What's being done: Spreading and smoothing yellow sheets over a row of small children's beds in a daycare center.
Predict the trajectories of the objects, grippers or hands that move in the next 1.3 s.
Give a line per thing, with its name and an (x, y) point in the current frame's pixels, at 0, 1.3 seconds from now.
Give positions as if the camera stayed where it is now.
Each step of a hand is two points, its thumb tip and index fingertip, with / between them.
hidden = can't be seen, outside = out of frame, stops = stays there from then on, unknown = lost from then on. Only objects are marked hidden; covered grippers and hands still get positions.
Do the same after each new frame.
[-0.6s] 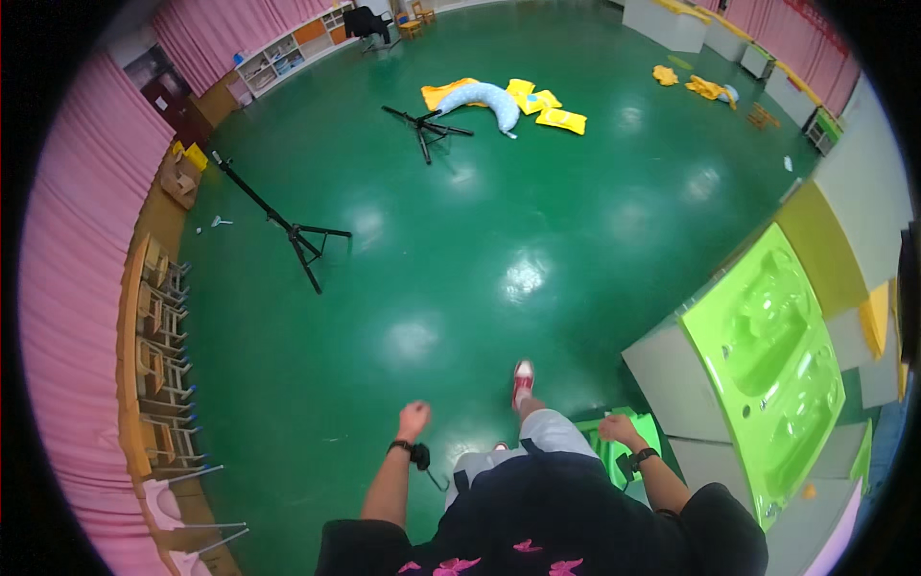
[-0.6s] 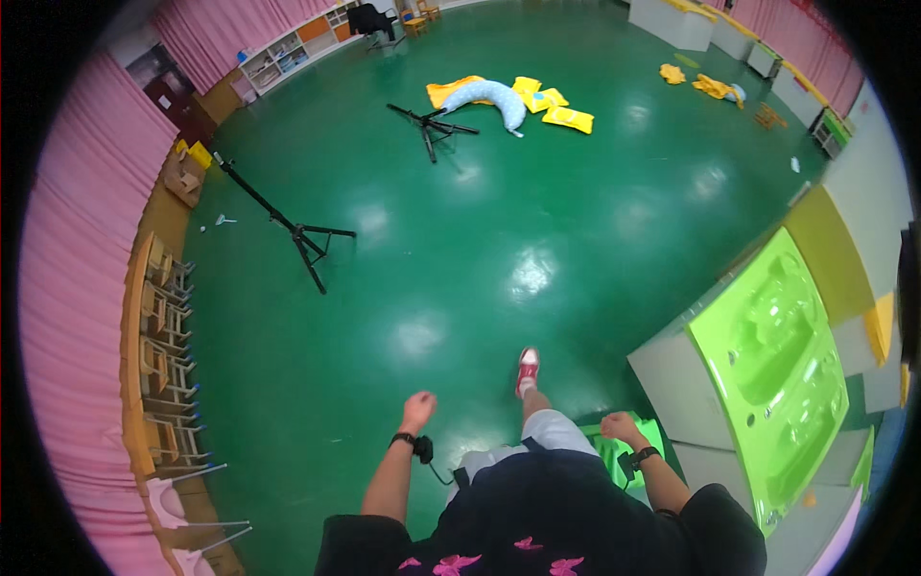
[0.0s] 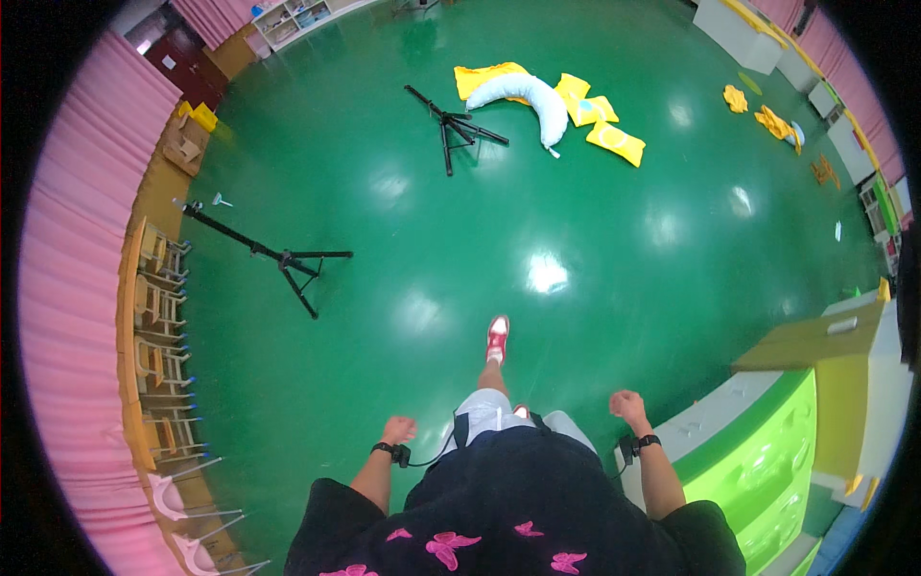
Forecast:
left hand: (412, 420)/(414, 425) (491, 98)/(490, 105)
right hand: (617, 396)/(612, 402) (635, 103)/(633, 106)

